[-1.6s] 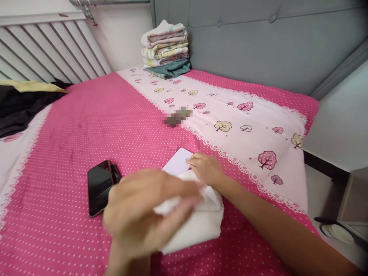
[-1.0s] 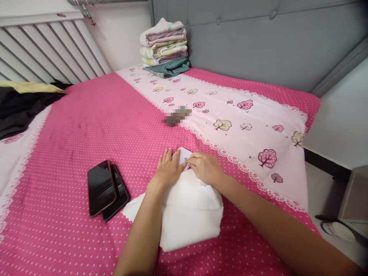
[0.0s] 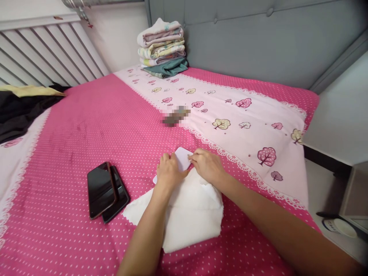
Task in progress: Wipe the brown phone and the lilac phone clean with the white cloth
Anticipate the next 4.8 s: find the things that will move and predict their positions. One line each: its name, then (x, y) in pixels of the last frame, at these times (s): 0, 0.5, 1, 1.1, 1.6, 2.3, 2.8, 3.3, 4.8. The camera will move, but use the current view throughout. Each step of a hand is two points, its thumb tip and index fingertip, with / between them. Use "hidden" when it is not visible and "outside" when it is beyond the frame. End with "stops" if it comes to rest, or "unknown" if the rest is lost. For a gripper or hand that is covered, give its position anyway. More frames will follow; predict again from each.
lilac phone: (178, 162) (177, 161) (175, 161) (176, 161) (175, 162) (178, 164) (181, 163) (179, 166) (171, 171)
white cloth: (190, 209) (189, 210) (185, 207) (185, 207) (185, 209) (188, 209) (189, 209) (187, 211) (185, 216)
left hand: (187, 169)/(175, 159) (186, 166)/(175, 159) (179, 166)/(176, 164) (178, 167)/(176, 163) (181, 167)/(176, 164) (186, 175)/(173, 160) (180, 174)/(176, 158) (176, 171)/(179, 158) (163, 177)/(169, 175)
right hand: (191, 159)/(189, 160) (188, 162)/(183, 162) (187, 158)/(181, 157) (190, 155)/(185, 153) (185, 163)/(178, 164) (193, 156)/(190, 154) (196, 153)/(193, 150) (192, 151)/(187, 147) (180, 171)/(171, 172)

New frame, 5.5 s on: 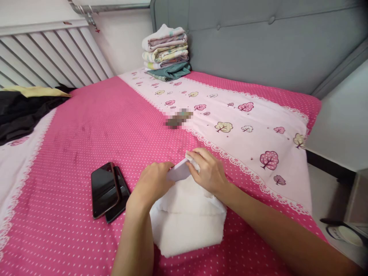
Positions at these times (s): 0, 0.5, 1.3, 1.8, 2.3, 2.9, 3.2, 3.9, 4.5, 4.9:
left hand: (167, 179)/(173, 172) (169, 179)/(174, 167) (170, 187)/(175, 182) (170, 186)/(173, 172) stops
right hand: (191, 162)/(185, 154) (186, 168)/(176, 165) (176, 182)/(171, 182) (189, 164)/(180, 160) (197, 155)/(193, 149) (181, 177)/(178, 177) (190, 163)/(185, 162) (197, 163)/(194, 161) (198, 163)/(196, 163) (197, 155)/(194, 154)

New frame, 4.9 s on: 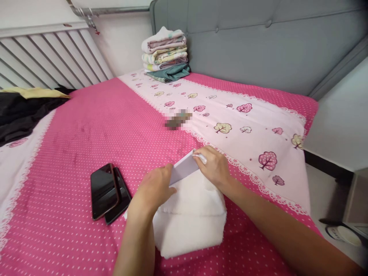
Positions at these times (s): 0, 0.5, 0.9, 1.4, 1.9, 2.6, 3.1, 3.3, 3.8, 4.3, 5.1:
left hand: (170, 188)/(171, 173) (171, 186)/(170, 173) (170, 186)/(169, 174) (171, 186)/(168, 176) (173, 185)/(169, 175) (173, 187)/(170, 175) (173, 186)/(169, 175) (172, 186)/(170, 175) (173, 187)/(169, 176) (177, 188)/(172, 176) (179, 189)/(174, 176)
right hand: (196, 156)/(194, 155) (200, 165)/(200, 166) (194, 170)/(192, 171) (187, 175)/(184, 177) (199, 160)/(196, 159) (192, 162)/(188, 162) (185, 168)/(181, 161) (181, 178)/(173, 172) (195, 158)/(189, 155) (189, 166)/(179, 163) (200, 157)/(191, 152)

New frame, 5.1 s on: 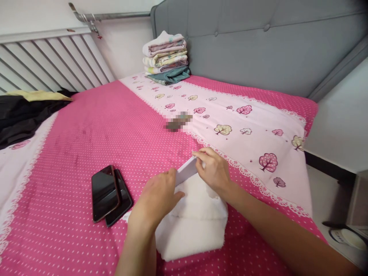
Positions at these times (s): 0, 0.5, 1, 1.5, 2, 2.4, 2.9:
left hand: (180, 191)/(175, 178) (179, 191)/(174, 179) (177, 189)/(172, 180) (175, 187)/(171, 179) (173, 186)/(169, 178) (174, 186)/(170, 177) (180, 187)/(173, 176)
right hand: (200, 159)/(191, 153) (202, 157)/(195, 151) (202, 163)/(197, 162) (202, 165)/(199, 165) (203, 177)/(198, 179) (198, 156)/(195, 151) (191, 165)/(186, 162)

